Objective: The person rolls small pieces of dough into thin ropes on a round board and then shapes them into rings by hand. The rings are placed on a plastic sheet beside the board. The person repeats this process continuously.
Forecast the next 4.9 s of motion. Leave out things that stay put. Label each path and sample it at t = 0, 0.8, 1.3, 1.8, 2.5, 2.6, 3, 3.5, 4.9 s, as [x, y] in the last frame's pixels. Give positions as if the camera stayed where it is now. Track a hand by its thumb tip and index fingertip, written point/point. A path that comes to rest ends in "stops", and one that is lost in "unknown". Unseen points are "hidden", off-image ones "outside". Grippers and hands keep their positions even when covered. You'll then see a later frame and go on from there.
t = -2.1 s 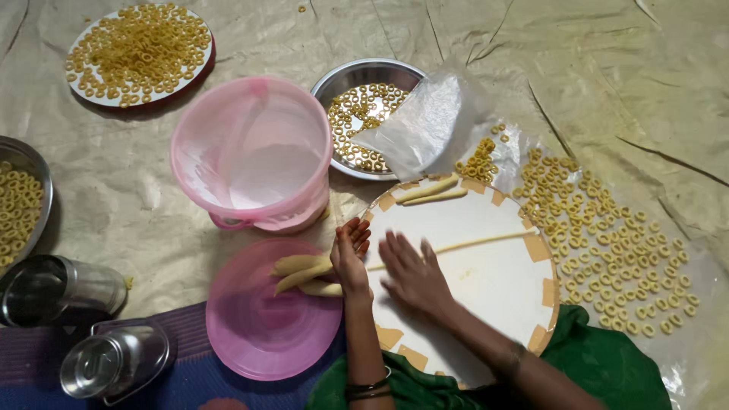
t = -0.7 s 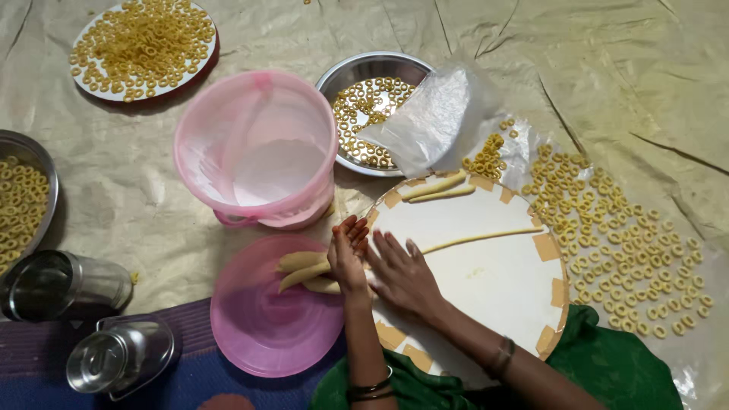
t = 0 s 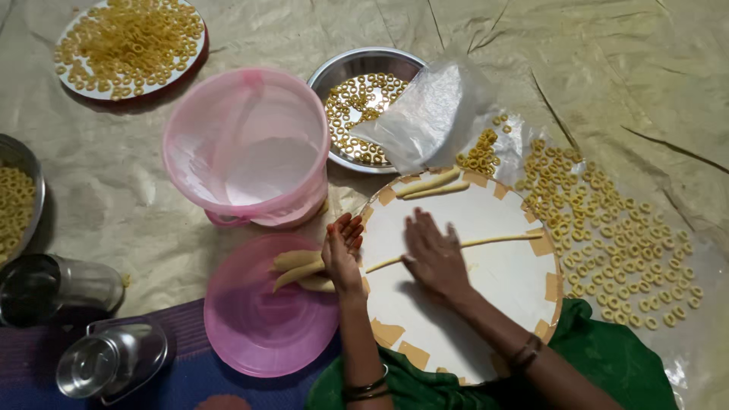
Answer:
long thin dough rope: [453, 246] [456, 248] [456, 246] [461, 266] [462, 260] [461, 253] [459, 244] [453, 233] [463, 250]
left hand: [329, 228]/[348, 216] [346, 225]/[362, 214] [354, 224]/[368, 214] [354, 223]/[368, 214] [359, 223]/[367, 214] [359, 223]/[366, 214] [356, 222]/[365, 214] [359, 223]/[366, 217] [347, 224]/[359, 213]
right hand: [403, 258]/[410, 220] [417, 268]/[426, 230] [425, 258]/[434, 222] [460, 303]/[467, 263] [460, 295]/[471, 256] [457, 280]/[468, 242] [472, 261]/[483, 226] [464, 238]/[475, 205] [425, 267]/[423, 248]

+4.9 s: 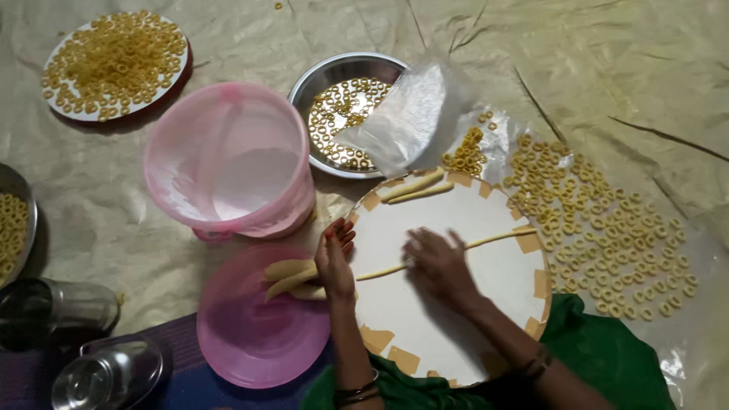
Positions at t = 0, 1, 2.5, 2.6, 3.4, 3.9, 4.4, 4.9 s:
long thin dough rope: [447, 253] [453, 252] [462, 247] [462, 247] [450, 252] stops
small dough ring: hidden hidden [404, 247] [404, 248] [374, 230] [382, 227] [409, 224] [429, 222]
left hand: [328, 233]/[341, 221] [389, 249]/[401, 255] [400, 255]/[399, 246] [398, 254]/[397, 247] [378, 238]/[378, 232] [372, 233]/[380, 223] [376, 233]/[391, 230] [391, 238]/[392, 227]
right hand: [411, 271]/[408, 252] [412, 250]/[407, 240] [409, 259]/[408, 259] [410, 258]/[409, 256] [402, 255]/[398, 243] [393, 243]/[390, 224] [421, 223]/[421, 217] [438, 220]/[431, 217]

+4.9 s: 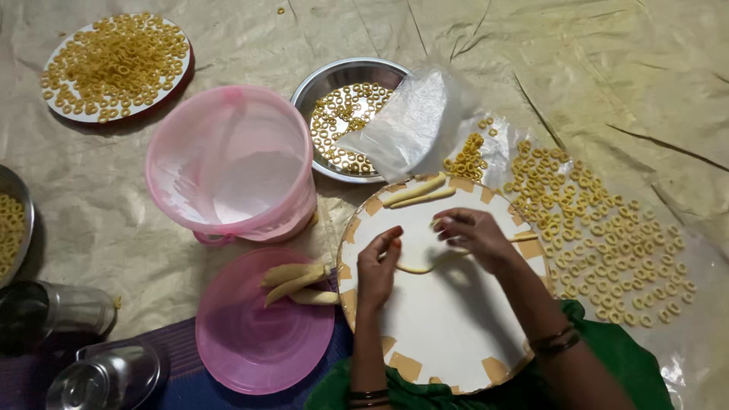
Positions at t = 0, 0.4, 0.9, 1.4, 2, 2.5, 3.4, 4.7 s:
small dough ring: [436, 224] [411, 239] [402, 242] [399, 235] [409, 245] stops
left hand: [398, 240]/[399, 229] [402, 245]/[400, 232] [397, 242]/[391, 231] [399, 242]/[389, 229] [406, 246]/[408, 241] [406, 245]/[408, 237] [405, 247]/[406, 238] [406, 247]/[406, 249]
right hand: [445, 223]/[438, 220] [423, 240]/[418, 236] [415, 250]/[412, 239] [408, 245]/[409, 232] [417, 246]/[416, 232] [416, 246]/[415, 233] stops

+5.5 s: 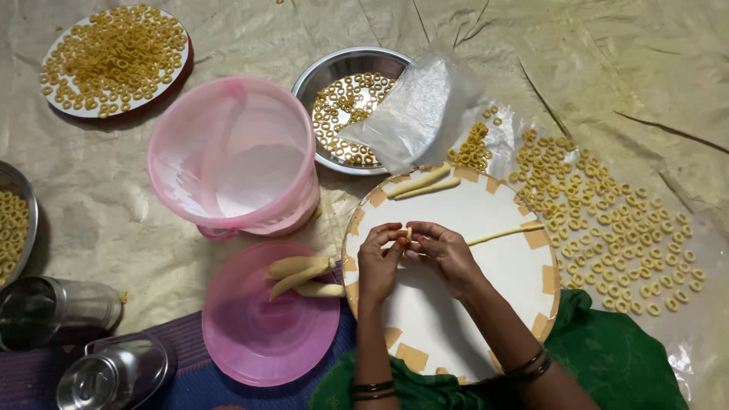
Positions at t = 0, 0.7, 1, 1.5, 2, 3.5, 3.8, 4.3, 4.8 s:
long thin dough rope: [472, 241] [472, 241] [472, 241] [467, 244] [476, 242] [459, 248] [459, 250] stops
small dough ring: [409, 233] [432, 227] [474, 194] [467, 197] stops
small dough ring: hidden hidden hidden hidden hidden [416, 240] [415, 244] [415, 252] [397, 227]
left hand: [407, 237]/[408, 233] [415, 241]/[406, 234] [382, 231]/[381, 226] [381, 232]/[380, 228] [405, 246]/[413, 247] [412, 250]/[413, 237] [413, 252]/[413, 240] [418, 260]/[410, 252] [400, 234]/[402, 227]
right hand: [419, 239]/[410, 230] [446, 216]/[431, 215] [488, 175]/[478, 172] [415, 275]/[417, 256] [430, 253]/[428, 248] [427, 253]/[416, 250] [426, 253]/[423, 233] [424, 258]/[422, 238] [426, 247]/[426, 236]

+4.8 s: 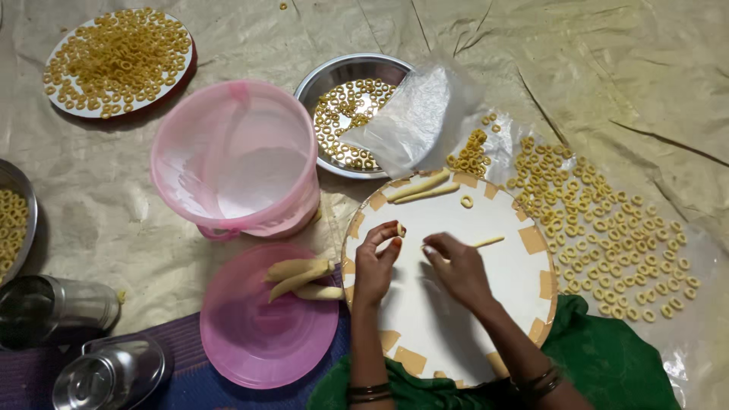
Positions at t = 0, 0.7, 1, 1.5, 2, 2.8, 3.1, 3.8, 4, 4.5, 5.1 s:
small dough ring: [400, 230] [389, 223] [385, 228] [382, 230] [379, 226] [413, 244] [471, 212] [482, 194] stops
left hand: [401, 237]/[403, 230] [384, 234]/[389, 226] [382, 236]/[385, 229] [379, 232]/[383, 225] [376, 235]/[379, 227] [415, 252]/[407, 246] [401, 237]/[396, 233] [388, 236]/[389, 229] [392, 239]/[393, 232] [417, 253]/[423, 256] [404, 240]/[408, 233]
right hand: [428, 250]/[427, 240] [420, 260]/[419, 250] [420, 260]/[418, 249] [417, 259]/[412, 248] [418, 259]/[413, 248] [428, 241]/[411, 239] [474, 213]/[470, 206] [421, 287]/[421, 267] [419, 283]/[417, 268] [437, 247]/[432, 242] [418, 254]/[412, 246]

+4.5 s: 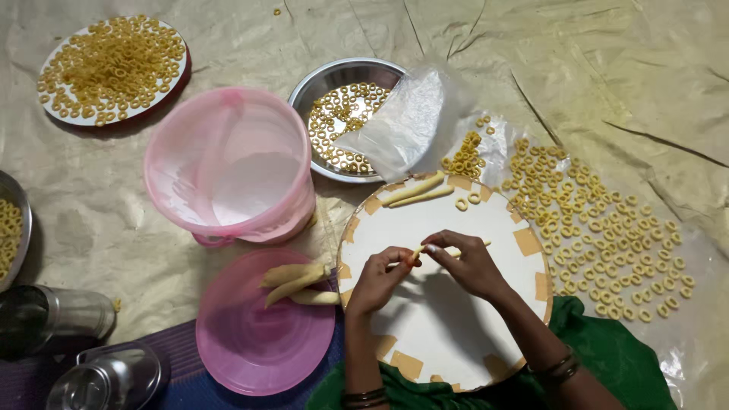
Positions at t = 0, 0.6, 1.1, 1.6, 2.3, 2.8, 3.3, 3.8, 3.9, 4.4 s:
long thin dough rope: [451, 253] [436, 256] [435, 256] [443, 257] [435, 263] stops
small dough ring: hidden [397, 236] [410, 246] [397, 239] [379, 229] [380, 235] [378, 232] [379, 232] [382, 232] [399, 229]
left hand: [410, 257]/[417, 260] [397, 244]/[401, 237] [407, 255]/[408, 244] [397, 248]/[395, 240] [377, 239]/[380, 232] [388, 244]/[386, 235] [385, 243]/[381, 231] [372, 239]/[377, 240] [374, 238]/[380, 240] [390, 238]/[402, 231]
right hand: [430, 250]/[425, 246] [412, 258]/[405, 250] [417, 255]/[415, 258] [421, 250]/[422, 250] [409, 270]/[407, 262] [409, 270]/[406, 261] [410, 269]/[407, 260] [413, 264]/[408, 253] [414, 256]/[408, 242] [403, 238]/[406, 225]

